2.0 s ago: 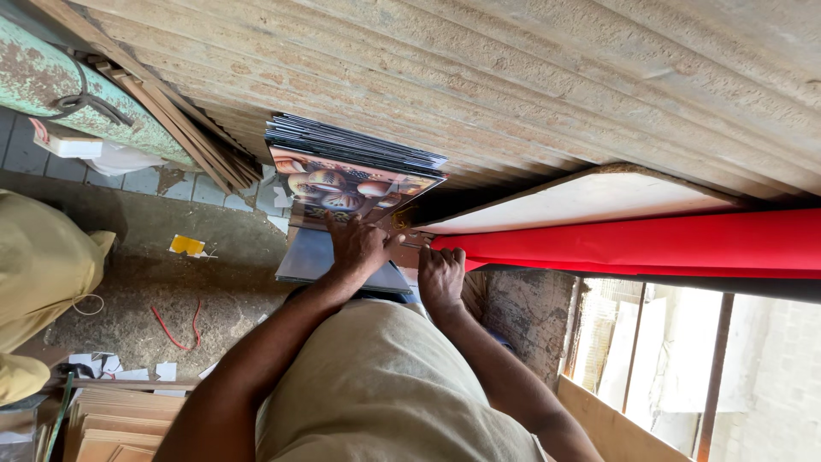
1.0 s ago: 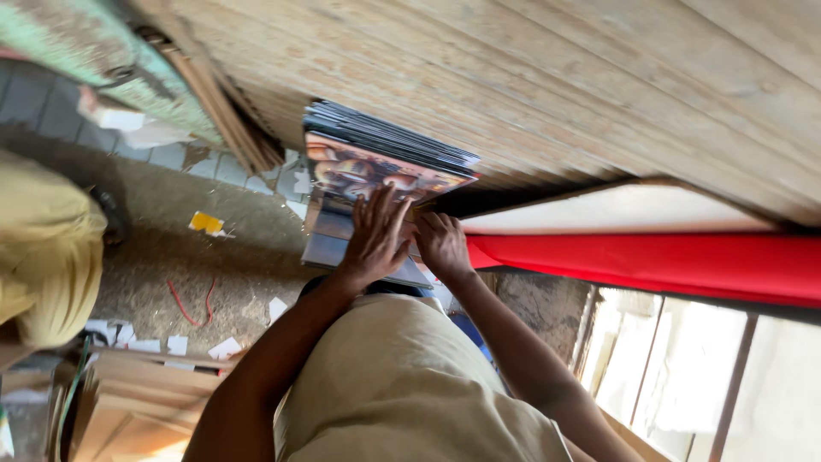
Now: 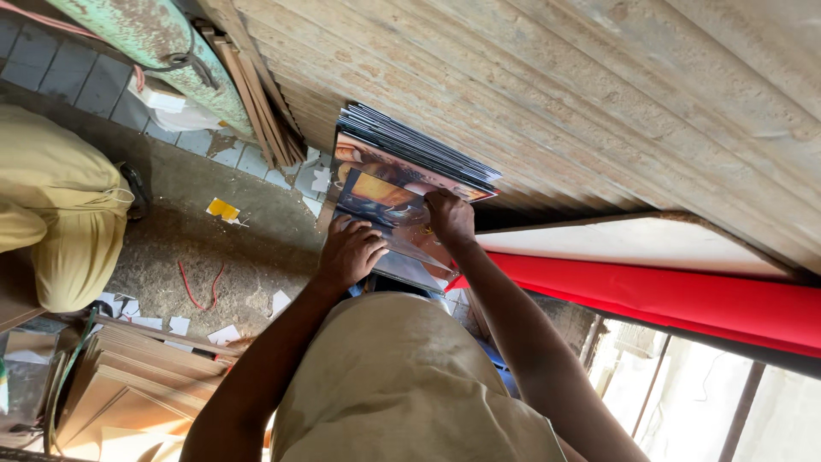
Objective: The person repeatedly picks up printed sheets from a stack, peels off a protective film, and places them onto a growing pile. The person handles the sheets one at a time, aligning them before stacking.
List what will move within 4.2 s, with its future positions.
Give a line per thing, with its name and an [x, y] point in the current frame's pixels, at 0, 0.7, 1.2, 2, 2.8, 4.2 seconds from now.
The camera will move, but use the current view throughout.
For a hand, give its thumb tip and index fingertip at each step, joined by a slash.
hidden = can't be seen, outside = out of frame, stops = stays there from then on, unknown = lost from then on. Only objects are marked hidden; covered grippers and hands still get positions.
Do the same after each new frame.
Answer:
bunch of glossy printed sheets: [400, 263] [373, 249] [365, 258] [343, 255] [361, 246] [346, 252]
dark print with yellow-orange panel: [391, 216] [381, 184] [381, 184] hidden hidden hidden
print of vase with pink flowers: hidden hidden [365, 208] [375, 180] stops
left hand: [388, 250]/[384, 242] [370, 237]/[343, 201] [331, 245]/[314, 239] [323, 235]/[314, 221] [326, 216]/[310, 208] [325, 216]/[312, 210]
right hand: [421, 194]/[422, 192] [389, 237]/[400, 219] [381, 204]/[382, 201] [336, 247]/[335, 238] [349, 219]/[355, 217] [356, 218]/[358, 215]

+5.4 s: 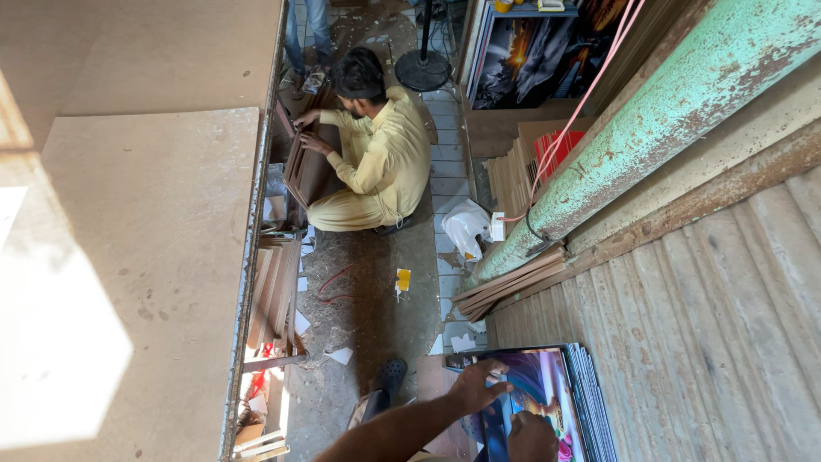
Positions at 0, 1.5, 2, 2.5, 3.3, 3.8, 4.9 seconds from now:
bunch of glossy printed sheets: [488, 421] outside outside outside [516, 460] stops
left hand: [513, 387]/[507, 370] [541, 399]/[538, 387] [542, 400]/[537, 390] [540, 400]/[536, 391] [535, 398]/[530, 388] [533, 401]/[528, 391] [540, 404]/[535, 393]
right hand: [513, 415]/[518, 418] outside outside outside outside outside outside

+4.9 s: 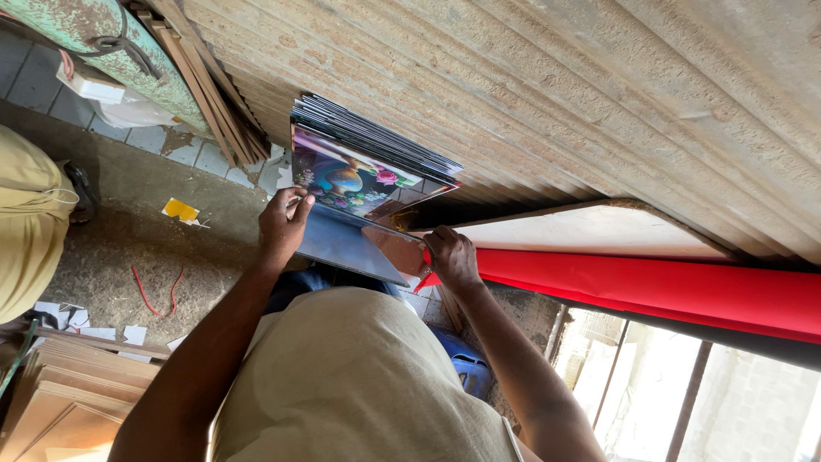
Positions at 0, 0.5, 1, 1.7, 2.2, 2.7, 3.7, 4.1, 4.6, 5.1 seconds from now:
bunch of glossy printed sheets: [359, 243] [359, 245] [352, 237] [330, 233] [322, 227] [320, 229] stops
left hand: [316, 190]/[307, 185] [316, 191]/[307, 186] [306, 184]/[281, 177] [277, 186]/[271, 182] [307, 165]/[292, 161] [301, 179]/[290, 176] [295, 185]/[286, 181] stops
right hand: [425, 244]/[427, 245] [428, 240]/[425, 240] [424, 236]/[423, 236] [378, 205]/[380, 195] [358, 179]/[366, 176] [325, 182]/[330, 174] [321, 198]/[317, 192] [325, 203]/[319, 195] stops

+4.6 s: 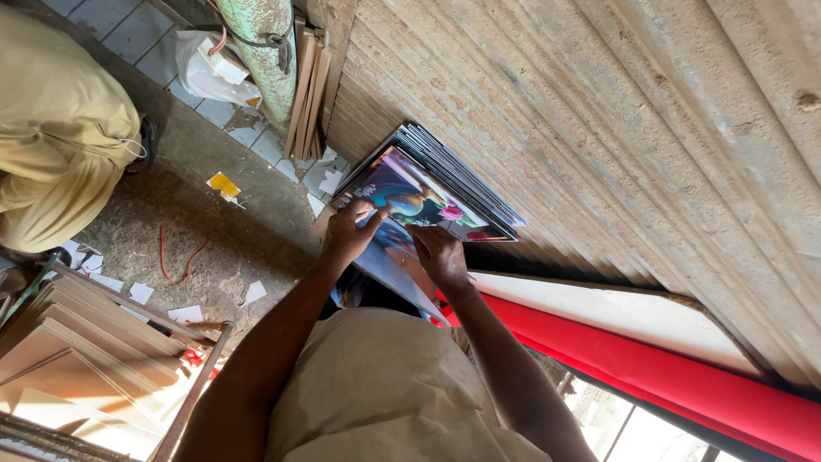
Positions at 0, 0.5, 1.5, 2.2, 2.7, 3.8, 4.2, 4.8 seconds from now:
bunch of glossy printed sheets: [393, 258] [396, 258] [393, 255] [391, 250] [394, 248] [417, 257] [407, 273] [398, 262]
dark print with reddish figure: hidden hidden hidden hidden hidden hidden [416, 231] [426, 213]
left hand: [389, 209]/[377, 202] [392, 209]/[380, 200] [388, 202]/[381, 198] [387, 198]/[380, 197] [389, 199]/[378, 196] [395, 215]/[397, 188] [376, 232]/[381, 204] [379, 229]/[370, 209]
right hand: [415, 234]/[410, 226] [414, 235]/[407, 226] [412, 227]/[407, 221] [414, 223]/[408, 218] [412, 219]/[403, 214] [456, 235]/[457, 223] [456, 228]/[454, 226] [417, 265]/[432, 244]

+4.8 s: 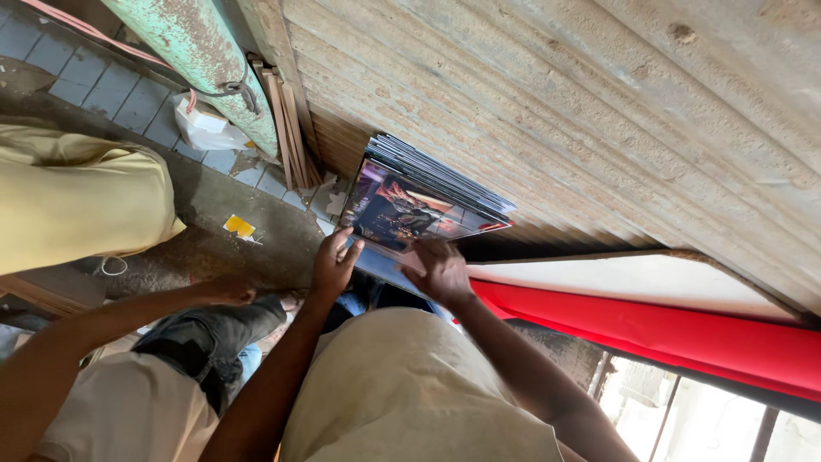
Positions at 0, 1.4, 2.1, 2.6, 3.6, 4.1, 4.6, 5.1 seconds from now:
bunch of glossy printed sheets: [387, 267] [395, 264] [391, 249] [406, 260] [426, 258] stops
left hand: [364, 239]/[353, 222] [372, 232]/[353, 225] [375, 234]/[362, 222] [385, 229]/[371, 211] [393, 208]/[375, 202] stops
right hand: [405, 267]/[415, 244] [399, 247]/[402, 245] [403, 239]/[404, 233] [407, 234]/[409, 228] [487, 246]/[487, 242] [462, 249]/[464, 244] [457, 249]/[455, 241] [452, 244]/[454, 241]

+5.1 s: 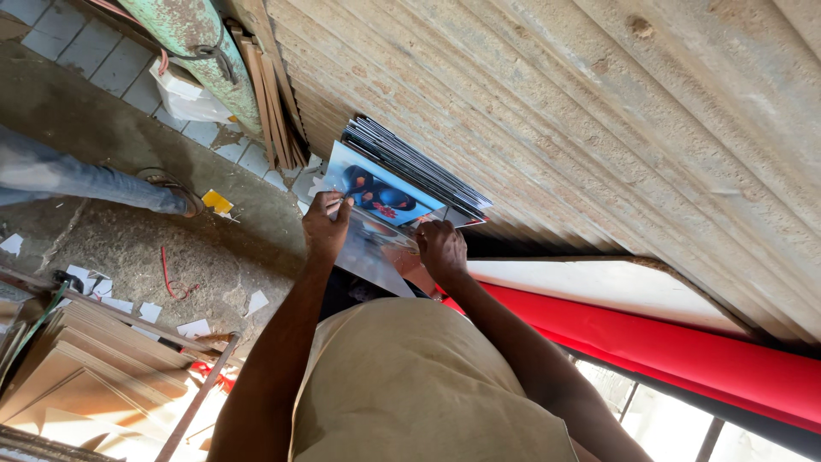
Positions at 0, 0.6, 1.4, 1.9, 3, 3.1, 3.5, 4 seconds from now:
bunch of glossy printed sheets: [384, 250] [383, 252] [384, 251] [376, 252] [358, 247] [355, 247] [367, 251] [364, 256]
print with white-blue blossoms: hidden hidden hidden hidden hidden hidden [378, 223] [394, 211]
left hand: [354, 194]/[341, 187] [354, 193]/[341, 188] [355, 191]/[341, 187] [374, 216]/[371, 201] [387, 253]/[397, 230] [388, 256]/[396, 236] [387, 255]/[395, 242] [393, 257]/[397, 245]
right hand: [417, 235]/[419, 232] [417, 239]/[420, 237] [417, 238]/[418, 234] [409, 244]/[410, 236] [405, 227]/[410, 227] [407, 225]/[410, 225] [423, 225]/[417, 216] [434, 200]/[434, 199]

